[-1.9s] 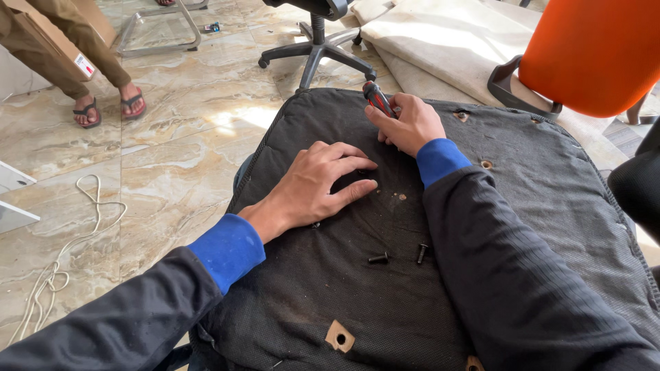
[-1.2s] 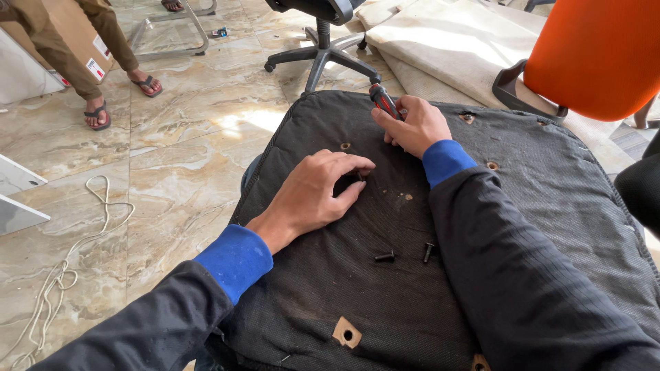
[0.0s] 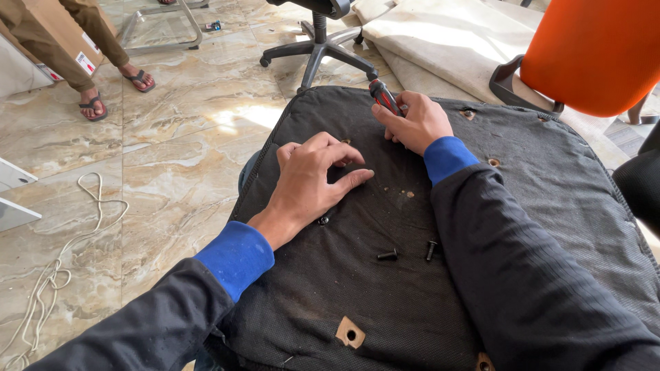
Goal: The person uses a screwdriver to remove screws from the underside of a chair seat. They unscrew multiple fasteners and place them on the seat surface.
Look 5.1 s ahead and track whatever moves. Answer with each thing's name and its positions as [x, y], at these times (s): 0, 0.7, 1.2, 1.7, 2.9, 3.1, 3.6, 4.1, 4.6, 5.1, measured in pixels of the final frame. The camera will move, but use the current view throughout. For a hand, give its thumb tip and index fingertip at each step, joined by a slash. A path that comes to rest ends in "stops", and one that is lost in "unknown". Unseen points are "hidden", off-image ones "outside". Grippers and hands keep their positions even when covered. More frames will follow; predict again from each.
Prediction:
red and black screwdriver: [387, 100] [394, 93] [385, 75] [305, 102] [285, 164] [284, 166] [269, 157] [285, 148] [300, 142] [301, 139]
short black screw: [346, 162] [362, 173] [322, 220] [311, 221] hidden hidden [313, 229] stops
left hand: [371, 177]/[358, 169] [368, 184]/[360, 169] [334, 230]/[323, 217] [329, 232]/[317, 222] [323, 236]/[315, 210] [322, 237]/[317, 213] [319, 237]/[303, 221] [321, 233]/[302, 228] stops
right hand: [374, 109]/[390, 117] [382, 96]/[389, 107] [392, 45]/[362, 60] [327, 60]/[272, 73] [294, 111]/[281, 181] [299, 114]/[284, 181] [277, 126]/[254, 146] [310, 110]/[261, 150] [321, 120]/[284, 145] [311, 133]/[297, 147]

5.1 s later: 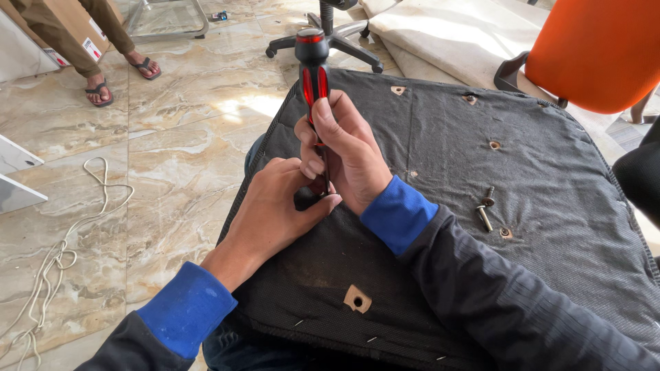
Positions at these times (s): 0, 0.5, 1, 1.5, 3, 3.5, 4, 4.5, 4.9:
right hand: [328, 99]/[313, 115] [342, 92]/[307, 115] [355, 90]/[311, 119] [349, 98]/[318, 121] [344, 101]/[296, 117] [350, 100]/[300, 111] [347, 103]/[296, 111] [338, 105]/[301, 120] [343, 104]/[309, 121]

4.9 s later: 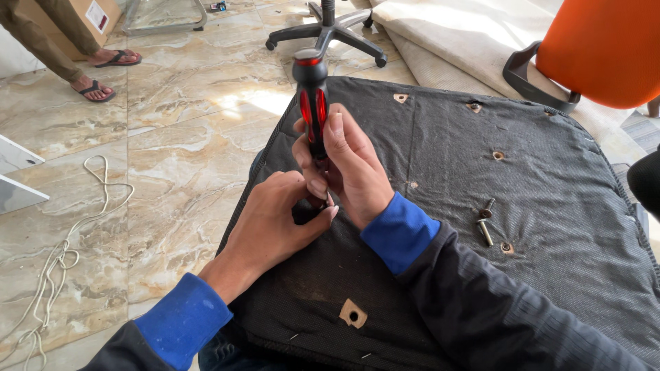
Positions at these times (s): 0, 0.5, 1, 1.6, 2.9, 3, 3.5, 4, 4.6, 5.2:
red and black screwdriver: [316, 125] [316, 133] [317, 130] [327, 124] [324, 115] [327, 111] [350, 93] [348, 97] [344, 103] [342, 100]
short black screw: [325, 205] [326, 206] [326, 205] [328, 204] [326, 202] [326, 200] [337, 181] [338, 179] [336, 185] [335, 185]
left hand: [334, 212]/[318, 203] [333, 213]/[319, 204] [333, 211]/[320, 202] [333, 212]/[317, 204] [333, 209]/[319, 200] [331, 207]/[318, 198] [342, 188]/[331, 177] [344, 186]/[334, 176] [344, 192]/[331, 182] [338, 191]/[330, 179]
right hand: [340, 117]/[305, 132] [340, 111]/[293, 142] [347, 114]/[306, 137] [354, 102]/[305, 138] [349, 106]/[312, 126] [346, 108]/[319, 123] [371, 90]/[337, 101] [373, 87]/[330, 102] [369, 91]/[327, 106] [360, 97]/[328, 103]

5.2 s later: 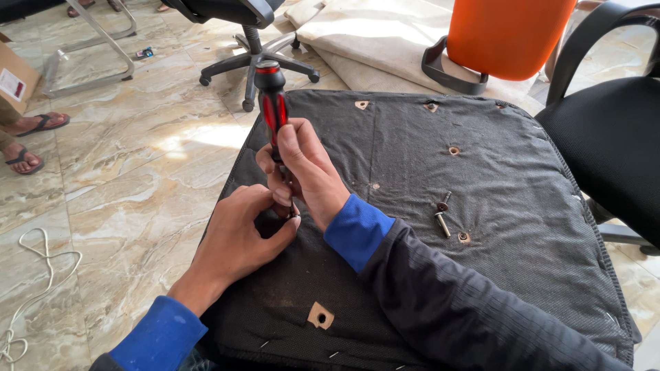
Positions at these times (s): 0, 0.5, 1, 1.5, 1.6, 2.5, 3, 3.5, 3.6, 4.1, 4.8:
red and black screwdriver: [278, 132] [275, 136] [265, 136] [264, 141] [262, 144] [259, 155] [279, 140] [331, 108] [334, 105] [316, 117] [312, 127]
short black screw: [292, 216] [290, 216] [288, 213] [289, 219] [288, 221] [288, 223] [297, 213] [320, 188] [324, 187] [316, 195] [307, 202]
left hand: [296, 223]/[286, 211] [296, 220]/[283, 212] [294, 218]/[283, 204] [294, 225]/[275, 224] [294, 227]/[275, 226] [287, 236]/[280, 221] [294, 224]/[289, 210] [316, 196]/[314, 183] [318, 195]/[316, 183] [315, 203]/[312, 189] [306, 210]/[300, 198]
right hand: [295, 126]/[267, 137] [295, 122]/[257, 143] [288, 123]/[252, 132] [265, 126]/[239, 121] [264, 121]/[251, 106] [279, 116]/[250, 137] [295, 105]/[267, 121] [339, 75]/[326, 82] [344, 69]/[329, 78] [332, 78]/[312, 88] [340, 93]/[302, 105]

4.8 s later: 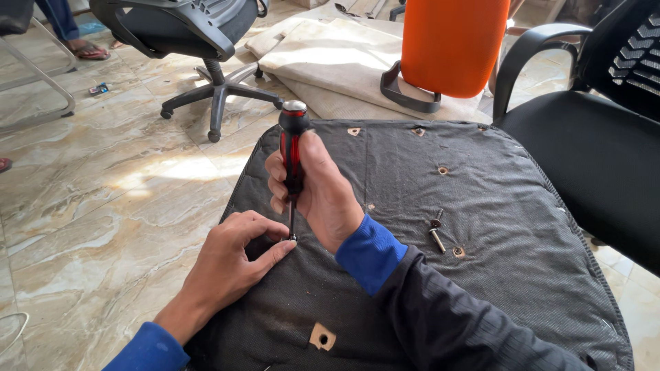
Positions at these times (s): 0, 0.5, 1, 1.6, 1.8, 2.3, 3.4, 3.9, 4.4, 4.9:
red and black screwdriver: [293, 167] [287, 165] [294, 167] [287, 169] [295, 168] [297, 169] [291, 172] [299, 169] [289, 167] [272, 173]
right hand: [319, 134]/[282, 145] [315, 134]/[274, 153] [322, 132]/[275, 154] [315, 146]/[280, 170] [319, 137]/[277, 167] [327, 135]/[281, 165] [316, 146]/[271, 169] [325, 144]/[286, 166] [292, 161]/[270, 166] [270, 164]/[253, 160]

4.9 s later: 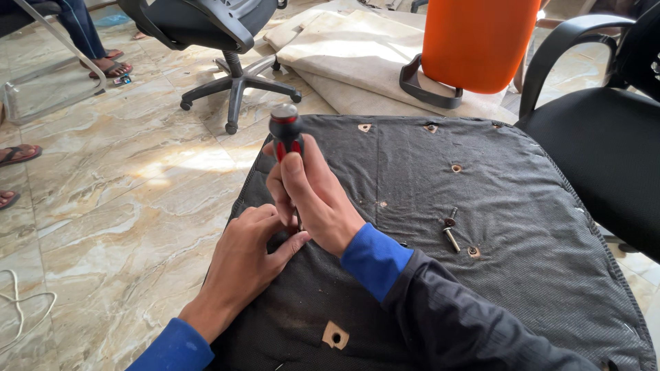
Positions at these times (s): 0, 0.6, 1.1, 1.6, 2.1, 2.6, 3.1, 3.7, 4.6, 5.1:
red and black screwdriver: [291, 167] [279, 159] [268, 165] [283, 166] [278, 172] [266, 171] [278, 158] stops
right hand: [289, 158]/[271, 154] [287, 128]/[267, 138] [285, 138]/[256, 155] [304, 126]/[260, 158] [301, 135]/[258, 163] [287, 149]/[262, 158] [295, 138]/[265, 153] [302, 136]/[266, 156] [310, 140]/[270, 155] [304, 148]/[274, 159]

